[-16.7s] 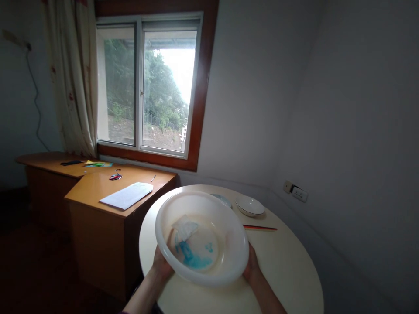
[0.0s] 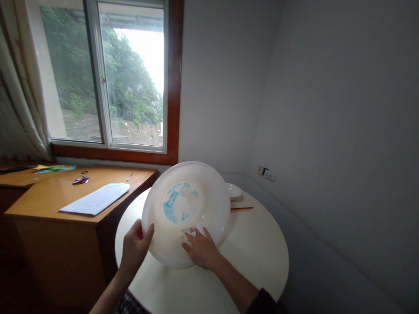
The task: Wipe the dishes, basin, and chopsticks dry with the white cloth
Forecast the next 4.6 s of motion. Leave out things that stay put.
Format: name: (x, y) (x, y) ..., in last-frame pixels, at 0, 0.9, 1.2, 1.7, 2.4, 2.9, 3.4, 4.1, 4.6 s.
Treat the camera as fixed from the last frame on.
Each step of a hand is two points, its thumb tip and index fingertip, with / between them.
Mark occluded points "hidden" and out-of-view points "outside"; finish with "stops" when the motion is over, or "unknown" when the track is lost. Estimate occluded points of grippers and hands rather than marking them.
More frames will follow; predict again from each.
small white cloth: (195, 232) (182, 238) (189, 233) (183, 236) (185, 235) (184, 234) (186, 235) (189, 236) (186, 240)
left hand: (156, 228)/(151, 235) (172, 245)/(164, 243) (160, 227)/(153, 234) (155, 219)/(150, 224) (150, 224)/(146, 224) (159, 236)/(153, 230) (155, 229)/(145, 222) (165, 239)/(156, 231) (156, 233)/(149, 216)
right hand: (182, 244)/(183, 234) (179, 242)/(177, 235) (188, 239)/(187, 230) (181, 242)/(177, 235) (184, 243)/(182, 236) (182, 241)/(180, 235) (183, 241)/(183, 231) (186, 244)/(183, 236) (184, 256)/(180, 242)

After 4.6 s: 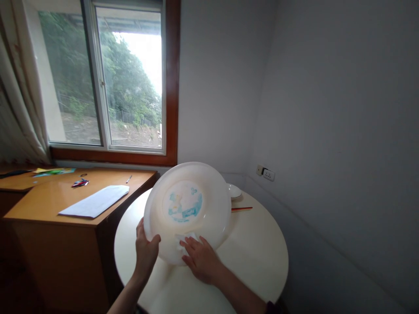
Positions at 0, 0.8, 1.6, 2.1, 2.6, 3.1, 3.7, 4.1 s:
white plastic basin with blue print: (187, 210) (174, 214) (172, 217) (171, 217) (175, 216) (174, 216) (175, 218) (169, 218)
small white cloth: (185, 240) (191, 246) (188, 235) (189, 233) (186, 234) (185, 234) (202, 230) (183, 230)
left hand: (156, 233)/(149, 217) (139, 219)/(139, 205) (147, 213)/(147, 207) (187, 235)/(185, 240) (187, 236)/(182, 237) (189, 236)/(184, 233) (176, 233)/(173, 233) (176, 232)/(179, 232)
right hand: (184, 255)/(180, 242) (194, 247)/(196, 243) (185, 234)/(192, 237) (184, 236)/(189, 235) (188, 242)/(185, 234) (190, 228)/(187, 233) (206, 222)/(205, 231) (187, 228)/(186, 236)

